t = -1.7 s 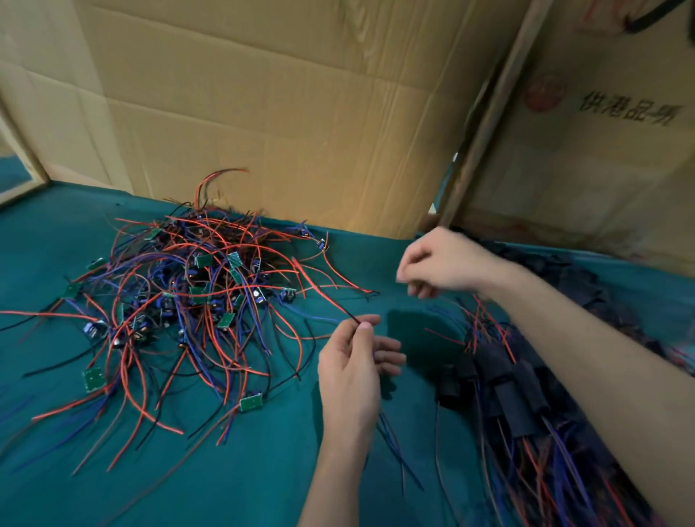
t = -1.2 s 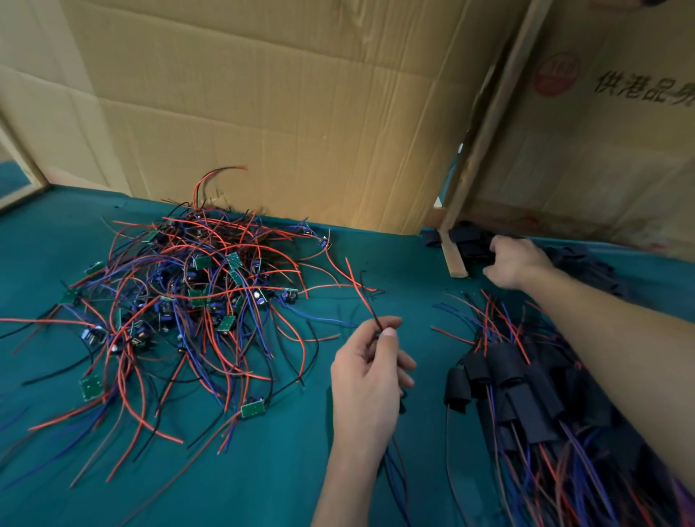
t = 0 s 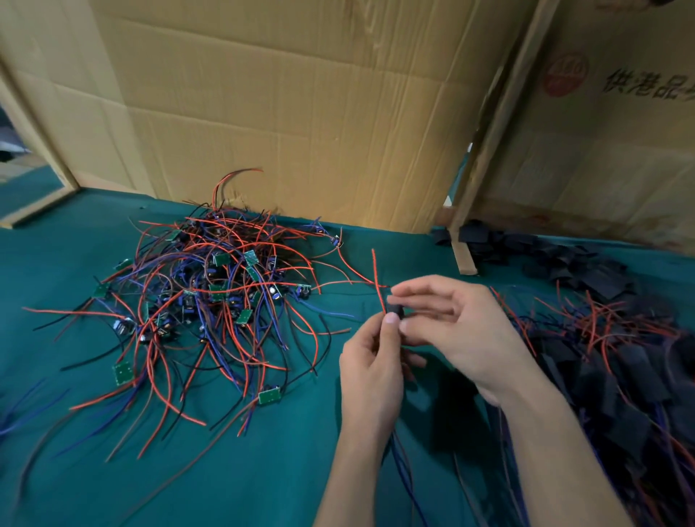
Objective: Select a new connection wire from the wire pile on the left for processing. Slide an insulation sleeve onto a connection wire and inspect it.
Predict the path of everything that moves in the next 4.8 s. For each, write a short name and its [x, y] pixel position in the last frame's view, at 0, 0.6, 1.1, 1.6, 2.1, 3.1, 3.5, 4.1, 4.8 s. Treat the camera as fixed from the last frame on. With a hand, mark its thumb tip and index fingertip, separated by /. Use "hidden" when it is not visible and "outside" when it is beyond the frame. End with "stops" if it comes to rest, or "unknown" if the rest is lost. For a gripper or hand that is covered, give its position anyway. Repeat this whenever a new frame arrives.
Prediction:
connection wire with small circuit board: [395, 353] [398, 355] [413, 364] [404, 359] [410, 364] [409, 364] [421, 369] [428, 348] [448, 355]
black insulation sleeve: [394, 312] [407, 322] [461, 280] [457, 293] [446, 287] [409, 340] [422, 352] [430, 341] [449, 352]
left hand: [389, 314]/[412, 325] [394, 318]/[413, 314] [419, 337]/[434, 355] [399, 323]/[424, 326] [411, 326]/[430, 341] [410, 347]/[441, 318] [426, 329]/[452, 336] [425, 333]/[452, 325] [442, 359]/[460, 327]
right hand: [399, 335]/[392, 299] [410, 327]/[416, 315] [464, 278]/[479, 277] [458, 289]/[473, 287] [449, 285]/[462, 279] [424, 282]/[428, 288] [431, 281]/[432, 288] [448, 272]/[444, 274] [458, 272]/[454, 274]

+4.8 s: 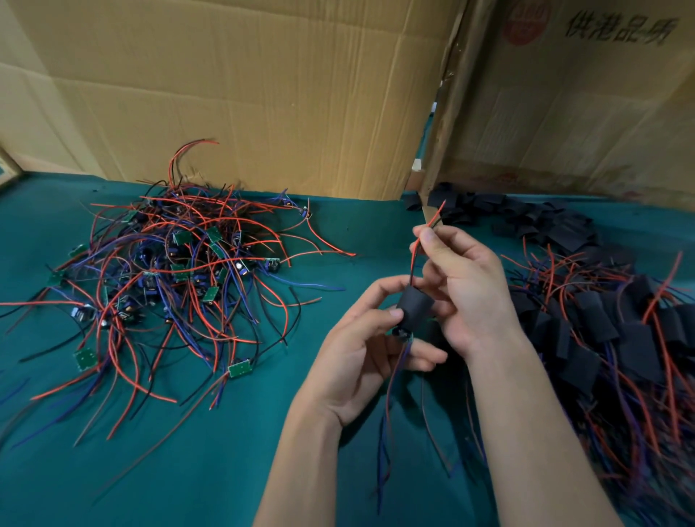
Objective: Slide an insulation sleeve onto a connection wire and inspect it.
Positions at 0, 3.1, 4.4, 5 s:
connection wire with small circuit board: [271, 264] [323, 183] [361, 326] [365, 327]
black insulation sleeve: hidden hidden [431, 214] [405, 208]
left hand: [404, 317]/[423, 286] [348, 300]/[355, 291] [360, 290]/[382, 285] [373, 295]/[383, 263]
right hand: [419, 231]/[414, 234] [326, 178]/[326, 181] [435, 221]/[436, 210] [402, 211]/[408, 194]

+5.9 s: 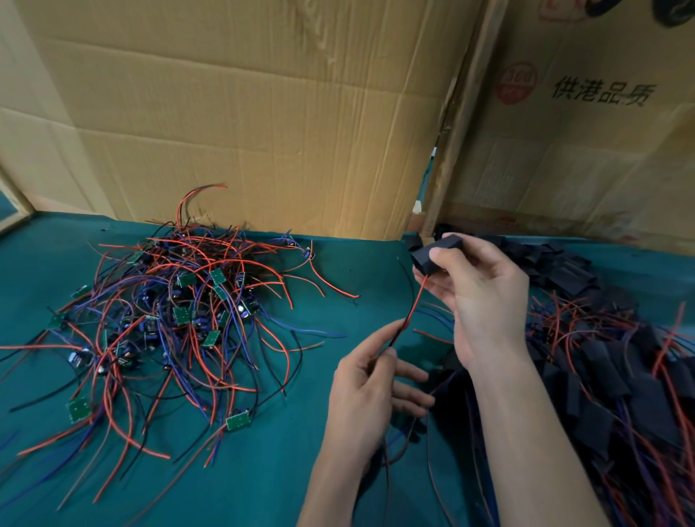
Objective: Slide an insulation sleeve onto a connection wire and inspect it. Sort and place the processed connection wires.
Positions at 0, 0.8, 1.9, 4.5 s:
connection wire with small circuit board: [386, 386] [388, 390] [383, 338] hidden
connection wire with small circuit board: [243, 310] [243, 310] [243, 310] [287, 203]
black insulation sleeve: [435, 254] [427, 261] [403, 298] hidden
left hand: [388, 352]/[410, 323] [389, 359]/[414, 333] [379, 355]/[369, 332] [366, 340]/[380, 337]
right hand: [433, 251]/[439, 238] [420, 258]/[432, 240] [393, 303]/[401, 279] [282, 196]/[279, 195]

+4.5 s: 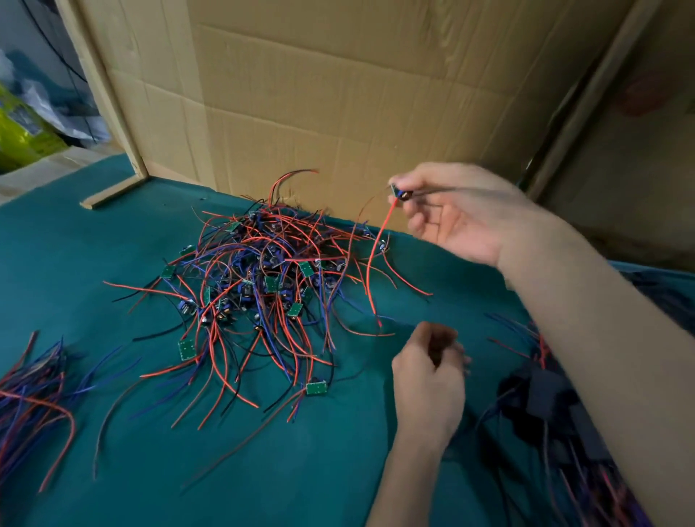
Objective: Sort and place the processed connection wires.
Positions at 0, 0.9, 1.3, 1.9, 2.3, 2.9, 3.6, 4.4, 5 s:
connection wire with small circuit board: [402, 193] [445, 379] [440, 387] [436, 381] [435, 382] [444, 382] [456, 372] [478, 372] [482, 355]
black insulation sleeve: hidden hidden [571, 287] [450, 334] [466, 333] [461, 330] [451, 349] [477, 363] [481, 350]
left hand: [448, 337]/[465, 336] [423, 322]/[458, 325] [430, 328]/[454, 325] [425, 324]/[444, 332] [428, 326]/[437, 335] [445, 343]/[448, 341] [454, 349]/[482, 335] [483, 377]/[508, 362] [493, 359]/[504, 358]
right hand: [394, 186]/[392, 185] [535, 300]/[541, 276] [566, 293]/[582, 281] [442, 354]/[447, 324] [450, 337]/[475, 321] [454, 323]/[477, 304] [455, 298]/[453, 313] [507, 279]/[497, 286] [487, 330]/[488, 336]

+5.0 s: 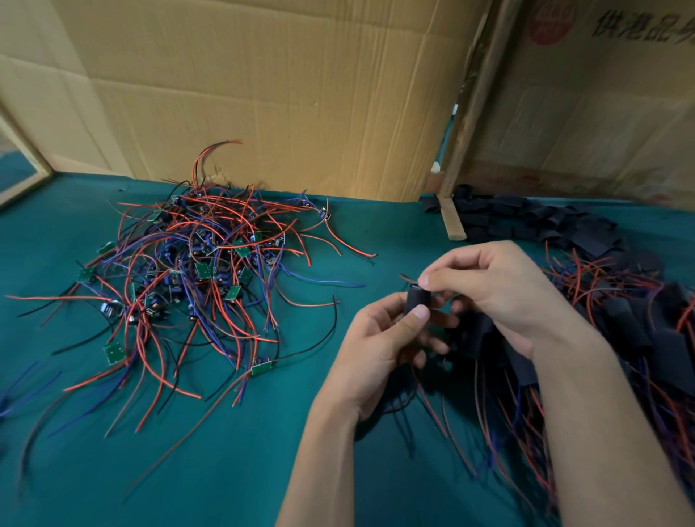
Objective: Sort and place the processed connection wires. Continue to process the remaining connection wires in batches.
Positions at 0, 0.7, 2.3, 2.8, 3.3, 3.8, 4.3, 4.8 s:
connection wire with small circuit board: [262, 367] [262, 367] [264, 355] [295, 306] [402, 324] [407, 327] [386, 328] [390, 325]
left hand: [427, 308]/[441, 306] [416, 285]/[465, 311] unknown
right hand: [420, 281]/[421, 286] [425, 282]/[413, 275] [283, 347]/[269, 344] [294, 313]/[284, 321] [433, 268]/[425, 271] [471, 243]/[480, 236] [393, 328]/[383, 301] [399, 310]/[398, 283]

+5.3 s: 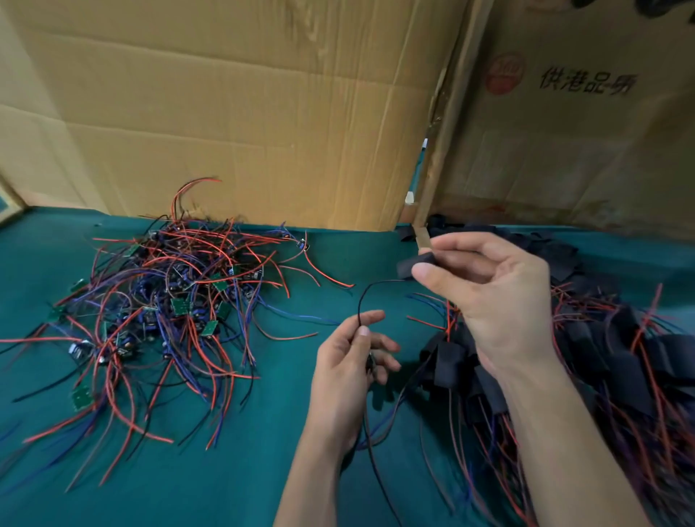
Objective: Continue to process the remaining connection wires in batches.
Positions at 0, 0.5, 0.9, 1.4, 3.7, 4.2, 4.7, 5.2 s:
connection wire with small circuit board: [368, 363] [367, 361] [372, 359] [381, 345] hidden hidden hidden hidden
connection wire with small circuit board: [210, 327] [210, 327] [210, 327] [210, 327] [216, 331] [286, 206] [369, 342] [373, 352]
black insulation sleeve: [416, 266] [445, 263] [381, 307] [393, 321] hidden hidden hidden hidden
left hand: [364, 329]/[383, 319] [361, 329]/[382, 319] [378, 338]/[396, 318] [384, 366]/[362, 299] unknown
right hand: [414, 270]/[435, 244] [446, 268]/[466, 241] [373, 303]/[398, 258] [393, 324]/[406, 278] [210, 345]/[212, 324] [296, 207]/[282, 201] [372, 328]/[369, 325] [446, 249]/[437, 242]

